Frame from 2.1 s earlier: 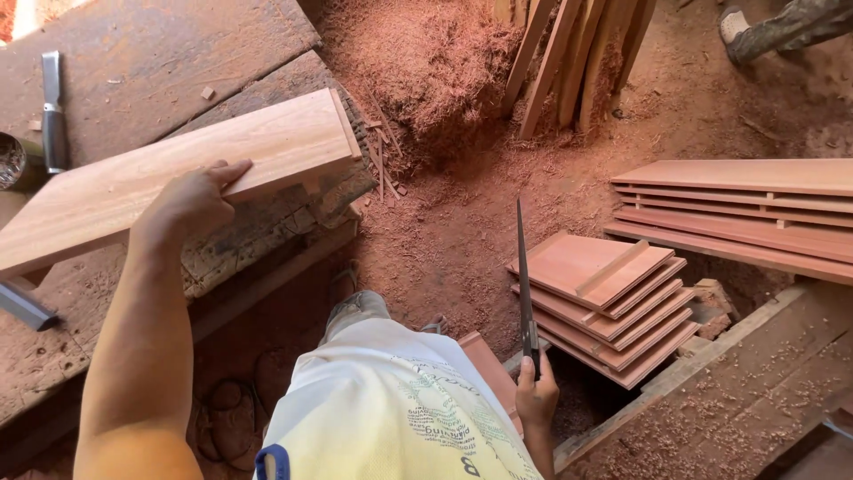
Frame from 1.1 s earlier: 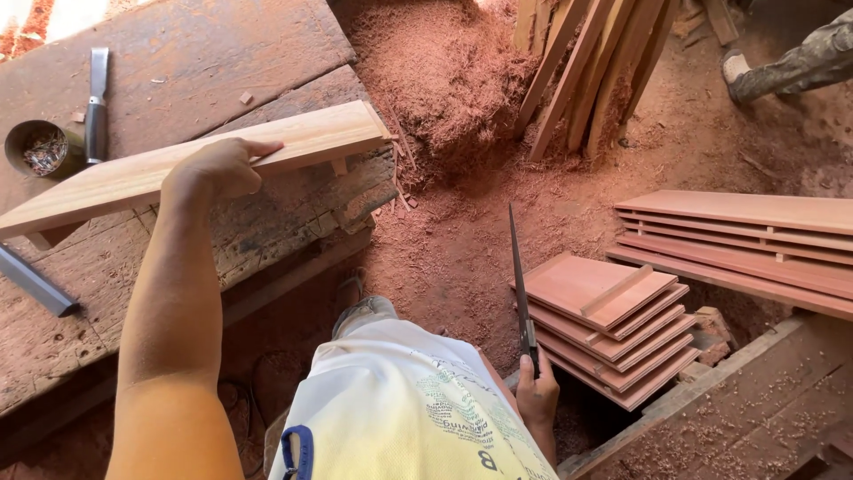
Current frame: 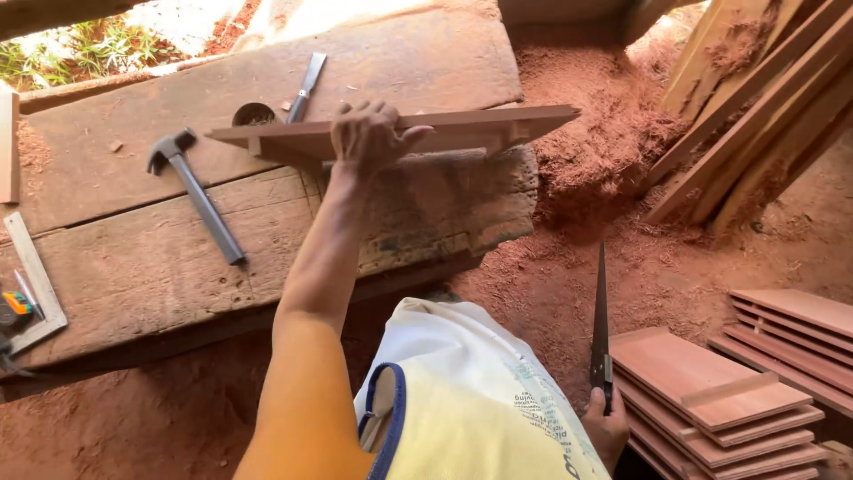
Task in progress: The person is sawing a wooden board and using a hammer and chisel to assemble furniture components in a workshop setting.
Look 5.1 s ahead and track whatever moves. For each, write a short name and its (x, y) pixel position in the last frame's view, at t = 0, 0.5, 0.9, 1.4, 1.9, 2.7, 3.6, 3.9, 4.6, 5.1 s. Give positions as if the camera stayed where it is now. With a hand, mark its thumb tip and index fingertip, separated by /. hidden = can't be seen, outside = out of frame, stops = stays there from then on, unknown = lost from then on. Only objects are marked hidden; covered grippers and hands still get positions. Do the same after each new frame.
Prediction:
wide wooden panel with two battens: (393, 140) (391, 202) (396, 192) (401, 198) (387, 193) (397, 194) stops
hand saw with dark handle: (601, 333) (571, 333) (571, 338) (546, 321) (560, 285) (539, 172) (535, 203) (535, 203) (537, 214) (534, 189)
left hand: (426, 128)/(388, 131) (430, 139)/(397, 151) (441, 163)/(428, 141) (430, 272)/(460, 221) (466, 197)/(451, 164) (517, 121)/(508, 124) stops
right hand: (598, 389)/(600, 385) (565, 387)/(580, 380) (554, 396)/(562, 394) (538, 374)/(548, 370) (541, 351)/(567, 338) (547, 249)/(552, 232) (549, 290)/(556, 272) (550, 290)/(556, 272) (553, 296)/(559, 278) (550, 273)/(556, 257)

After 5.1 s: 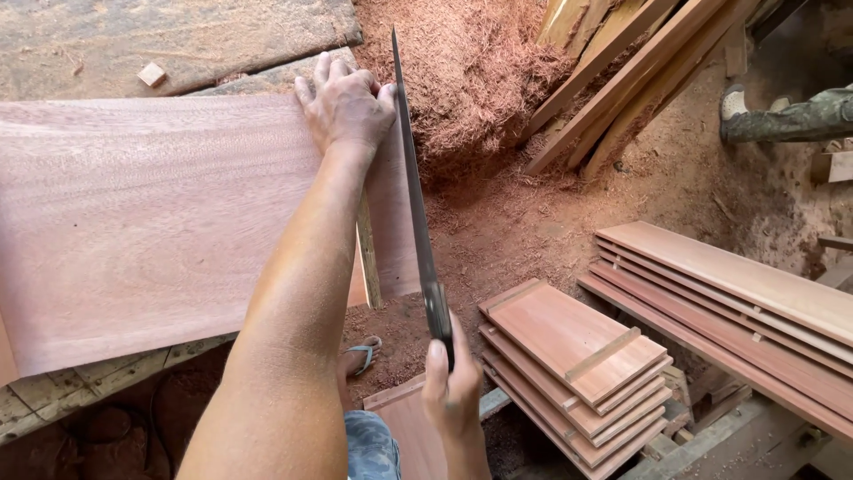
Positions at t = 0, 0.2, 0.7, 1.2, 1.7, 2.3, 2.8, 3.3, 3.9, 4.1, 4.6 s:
hand saw with dark handle: (418, 213) (426, 245) (419, 238) (417, 238) (419, 256) (411, 223) (409, 200) (403, 167) (398, 145) (412, 218) (410, 206)
left hand: (395, 91)/(377, 101) (393, 89)/(375, 101) (386, 88)/(371, 100) (344, 82)/(343, 65) (342, 97)/(347, 72) (336, 99)/(350, 80) (344, 91)/(349, 79) (344, 96)/(350, 81) (342, 98)/(350, 86) (347, 97)/(352, 81) (342, 96)/(352, 79)
right hand: (440, 350)/(448, 317) (451, 374)/(458, 339) (444, 363)/(448, 326) (444, 370)/(445, 336) (443, 387)/(451, 351) (438, 348)/(440, 313) (436, 334)/(437, 302) (426, 295)/(424, 263) (421, 264)/(422, 234) (438, 349)/(441, 316) (433, 336)/(434, 304)

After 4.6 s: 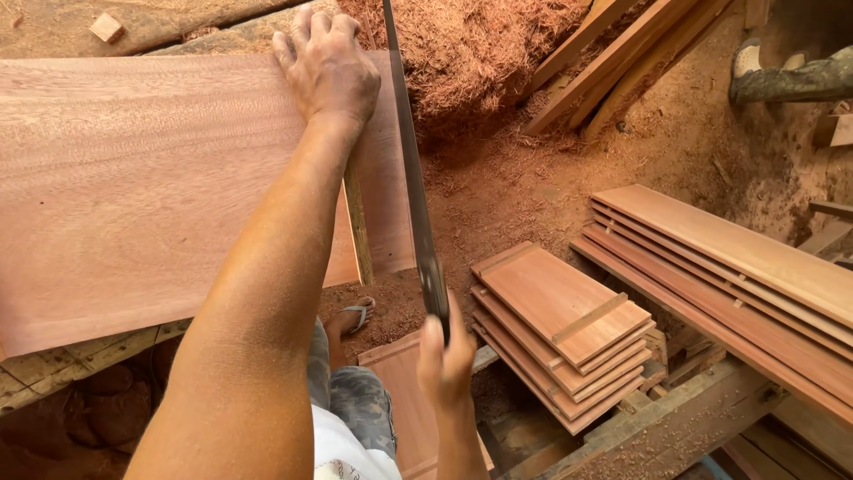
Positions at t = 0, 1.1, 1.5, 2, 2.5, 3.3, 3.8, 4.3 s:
wide wooden panel with two battens: (176, 191) (182, 194) (176, 188) (175, 200) (188, 201) (199, 190) stops
hand saw with dark handle: (414, 180) (415, 132) (402, 78) (406, 68) (428, 75) (442, 121) (438, 105) (433, 117)
left hand: (341, 46)/(353, 25) (343, 44)/(354, 25) (340, 48)/(355, 31) (351, 47)/(346, 16) (323, 43)/(263, 7) (333, 40)/(289, 9) (330, 34)/(287, 1) (330, 37)/(290, 8)
right hand: (433, 320)/(435, 286) (432, 263)/(440, 228) (423, 194)/(421, 165) (433, 177)/(436, 150) (452, 193)/(459, 156) (458, 253)/(457, 214) (453, 235)/(448, 202) (453, 237)/(453, 203)

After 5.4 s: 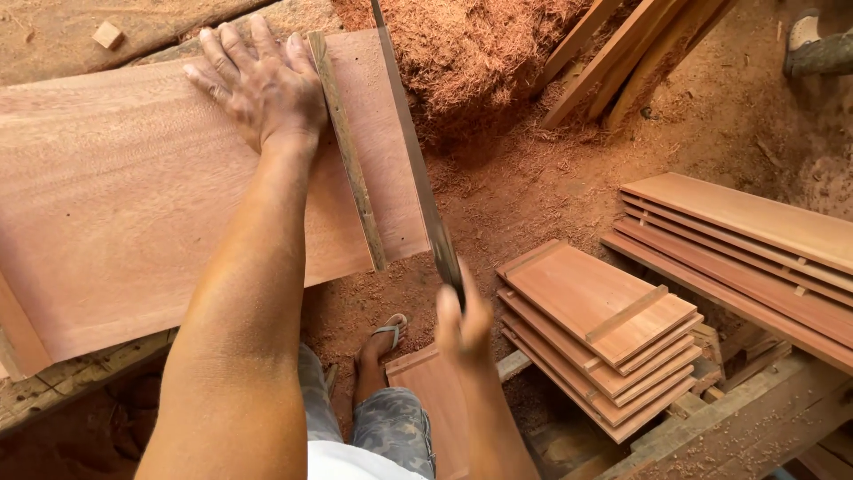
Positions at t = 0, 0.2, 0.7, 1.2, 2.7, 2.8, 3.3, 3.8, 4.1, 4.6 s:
hand saw with dark handle: (416, 160) (409, 105) (401, 89) (405, 121) (410, 110) (410, 108) (426, 190) (436, 238) (424, 156) (418, 138)
left hand: (293, 38)/(250, 10) (292, 39)/(251, 10) (290, 36)/(246, 8) (288, 39)/(245, 16) (293, 40)/(250, 15) (294, 40)/(251, 12) (296, 35)/(252, 6) (293, 29)/(248, 6) (294, 30)/(233, 4) (297, 37)/(245, 8)
right hand: (449, 291)/(452, 255) (437, 228)/(432, 199) (434, 211)/(437, 175) (439, 246)/(436, 214) (442, 230)/(437, 194) (436, 229)/(441, 185) (460, 323)/(460, 286) (476, 381)/(480, 343) (451, 267)/(456, 236) (444, 248)/(438, 221)

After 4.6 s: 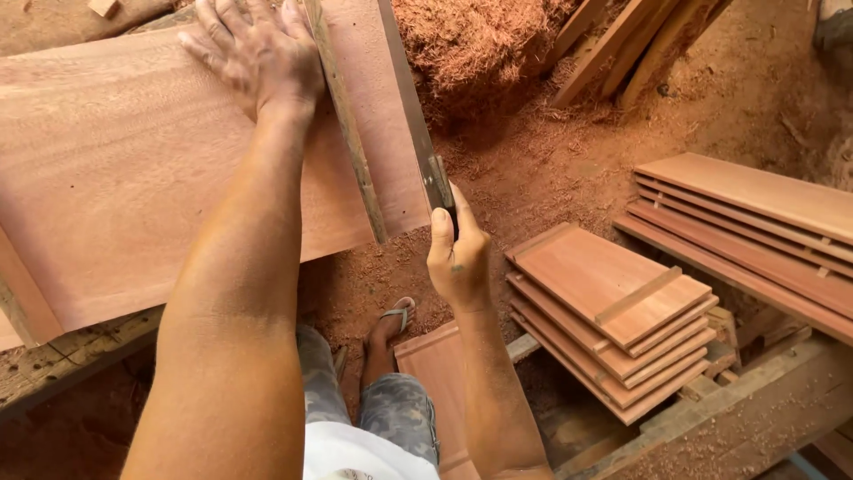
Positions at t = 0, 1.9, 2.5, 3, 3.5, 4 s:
hand saw with dark handle: (412, 100) (423, 158) (429, 190) (419, 151) (424, 131) (423, 146)
left hand: outside (278, 6)/(245, 6) (279, 15)/outside (272, 9)/outside (287, 49)/(238, 24) (283, 3)/outside
right hand: (443, 214)/(436, 188) (458, 277)/(463, 244) (461, 304)/(466, 269) (449, 271)/(454, 236) (449, 248)/(454, 215) (452, 270)/(456, 236)

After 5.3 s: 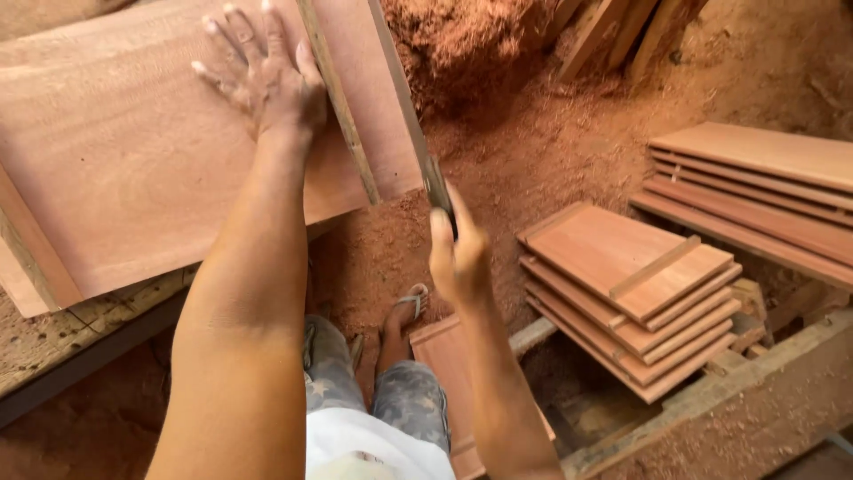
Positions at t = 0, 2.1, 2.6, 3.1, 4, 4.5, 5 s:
hand saw with dark handle: (409, 107) (435, 216) (446, 246) (438, 219) (445, 240) (411, 102) (419, 148)
right hand: (441, 224)/(447, 190) (473, 323)/(476, 290) (481, 348)/(484, 313) (471, 322)/(475, 287) (476, 338)/(481, 304) (441, 196)/(443, 166) (450, 254)/(457, 223)

